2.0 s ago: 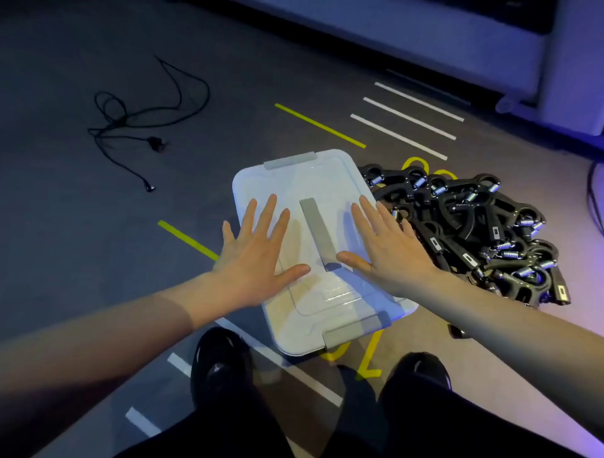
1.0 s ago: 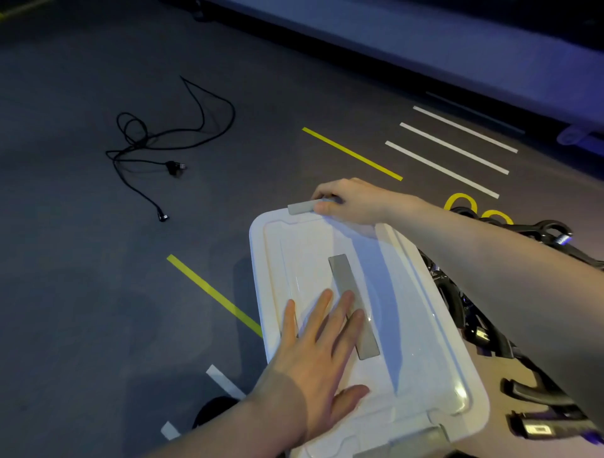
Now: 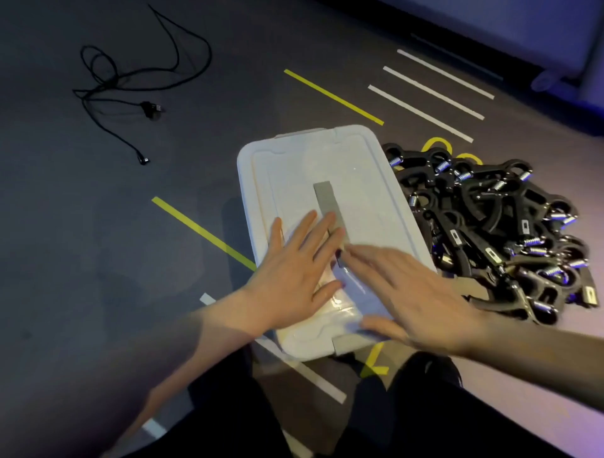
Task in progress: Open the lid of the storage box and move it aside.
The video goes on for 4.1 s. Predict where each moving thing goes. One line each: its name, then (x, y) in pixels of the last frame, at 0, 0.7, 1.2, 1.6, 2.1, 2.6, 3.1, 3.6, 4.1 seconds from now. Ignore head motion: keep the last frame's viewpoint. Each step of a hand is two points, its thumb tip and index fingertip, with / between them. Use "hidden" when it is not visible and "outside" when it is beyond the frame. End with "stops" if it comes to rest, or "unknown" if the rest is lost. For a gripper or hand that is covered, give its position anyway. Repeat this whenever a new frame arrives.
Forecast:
white storage box lid with gray handle: (333, 231) (333, 231) (333, 231) (334, 231) (335, 232) (338, 228) (441, 205) outside outside
left hand: (339, 277)/(333, 233) (343, 280)/(341, 223) (341, 275)/(339, 221) (323, 247)/(301, 200) (309, 238)/(293, 196) (272, 228)/(281, 186) (334, 189)/(384, 118) outside outside
right hand: (352, 315)/(345, 250) (377, 328)/(365, 320) (353, 361)/(362, 336) (327, 215)/(338, 194) (334, 217)/(344, 212) (336, 213)/(352, 207) (446, 182)/(489, 187) outside outside

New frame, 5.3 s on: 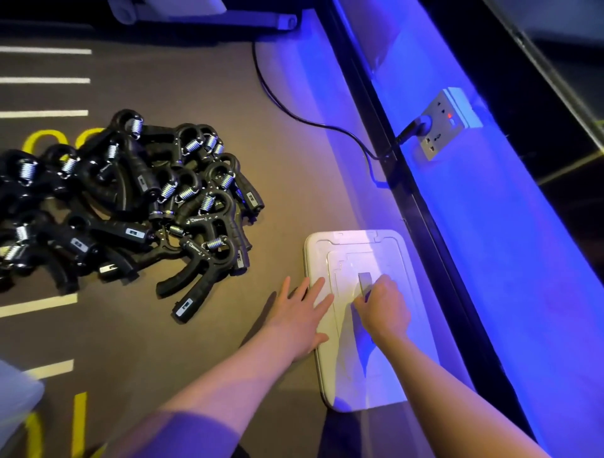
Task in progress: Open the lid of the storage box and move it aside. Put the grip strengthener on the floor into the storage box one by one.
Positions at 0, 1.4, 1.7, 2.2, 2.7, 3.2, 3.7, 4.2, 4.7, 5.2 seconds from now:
white storage box lid with gray handle: (368, 316) (243, 309) stops
left hand: (328, 324)/(332, 282) outside outside outside outside outside outside outside outside outside
right hand: (365, 289)/(375, 284) outside (60, 272)/(65, 241) (66, 265)/(90, 242) (44, 236)/(72, 225) outside outside outside outside outside

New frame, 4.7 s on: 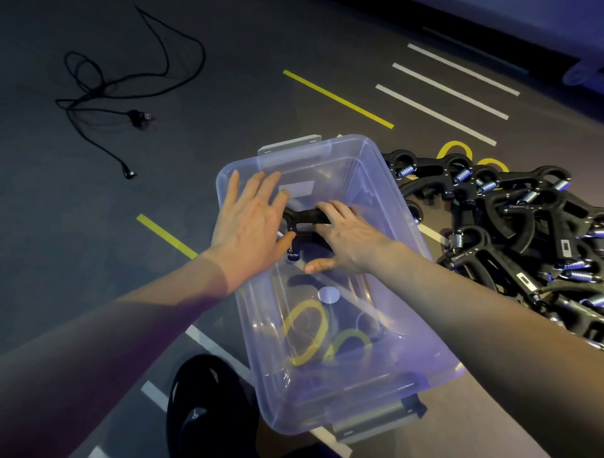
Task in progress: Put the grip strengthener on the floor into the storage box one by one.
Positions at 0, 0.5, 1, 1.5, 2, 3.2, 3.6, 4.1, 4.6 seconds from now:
black grip strengthener: (491, 264) (491, 264) (491, 264) (491, 264) (472, 264) (313, 248) (304, 280) (303, 268) (304, 271)
left hand: (294, 226)/(286, 180) (278, 216)/(281, 180) (279, 218)/(276, 176) (505, 259)/(470, 185) (495, 319)/(462, 250) (252, 230)/(242, 181) (261, 229)/(246, 183) (266, 234)/(254, 182) (271, 236)/(256, 183)
right hand: (302, 268)/(309, 222) (297, 258)/(300, 228) (301, 279)/(297, 248) (457, 249)/(456, 209) (465, 291)/(471, 269) (343, 313)/(305, 269) (346, 317)/(303, 296) (343, 297)/(306, 285) (350, 303)/(309, 287)

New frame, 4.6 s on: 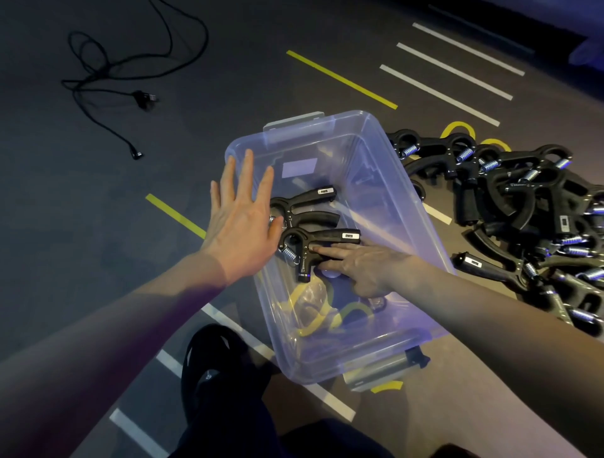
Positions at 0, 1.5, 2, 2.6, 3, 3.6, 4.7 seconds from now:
black grip strengthener: (310, 248) (311, 257) (321, 256) stops
black grip strengthener: (564, 310) (564, 310) (564, 310) (564, 310) (563, 324) outside (337, 257)
left hand: (280, 209)/(265, 158) (294, 209)/(270, 156) (379, 205)/(348, 145) (509, 314)/(477, 252) (508, 313)/(475, 253) (401, 185)/(383, 138) (341, 219)/(351, 222)
right hand: (354, 276)/(314, 262) (313, 290)/(311, 240) (378, 203)/(390, 146) (530, 298)/(532, 297) (554, 304)/(550, 305) outside (352, 267)/(344, 275)

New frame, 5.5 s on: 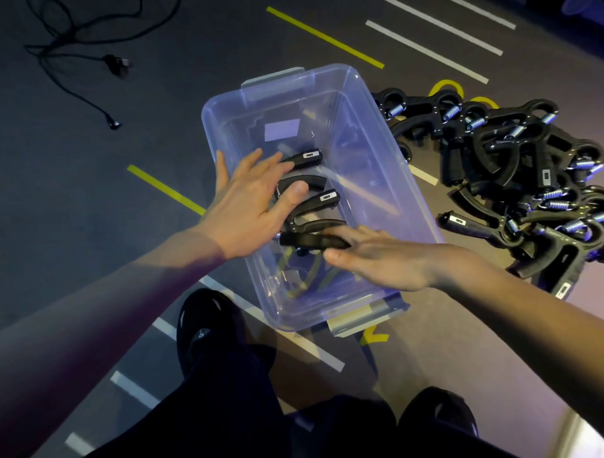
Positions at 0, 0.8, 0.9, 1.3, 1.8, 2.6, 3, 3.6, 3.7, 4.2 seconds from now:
black grip strengthener: (313, 242) (304, 249) (303, 260) (312, 268) stops
black grip strengthener: (562, 251) (562, 251) (562, 251) (562, 251) (562, 251) (562, 251) (562, 251) (574, 239) (576, 230) (374, 81)
left hand: (301, 183)/(293, 159) (301, 183)/(293, 181) (303, 184)/(292, 183) (303, 185)/(292, 184) (306, 187)/(288, 184) (337, 180)/(317, 167) (466, 245)/(449, 207) (475, 241)/(453, 199) (473, 235)/(458, 177) (267, 156)/(248, 85)
right hand: (318, 255)/(303, 256) (303, 288)/(306, 274) (304, 289)/(301, 281) (302, 269)/(294, 271) (300, 254)/(294, 204) (389, 189)/(373, 158) (537, 229)/(558, 217) (572, 251)/(548, 265) (583, 246)/(558, 263) (410, 83)/(374, 88)

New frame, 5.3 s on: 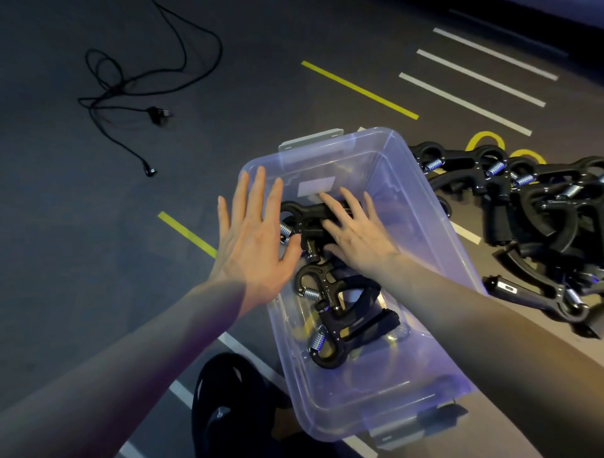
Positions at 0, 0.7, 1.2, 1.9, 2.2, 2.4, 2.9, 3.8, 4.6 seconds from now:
black grip strengthener: (578, 217) (578, 217) (578, 217) (578, 217) (578, 217) (578, 217) (577, 222) outside (342, 252)
left hand: (296, 227)/(274, 170) (296, 229)/(277, 170) (300, 226)/(279, 167) (557, 343)/(507, 262) (556, 328)/(496, 256) (547, 322)/(503, 254) (559, 322)/(508, 258) (528, 300)/(497, 219) (290, 238)/(291, 176)
right hand: (330, 250)/(335, 228) (318, 242)/(322, 221) (311, 257)/(311, 222) (583, 271)/outside outside outside (584, 252)/(589, 235) outside (367, 290)/(349, 270)

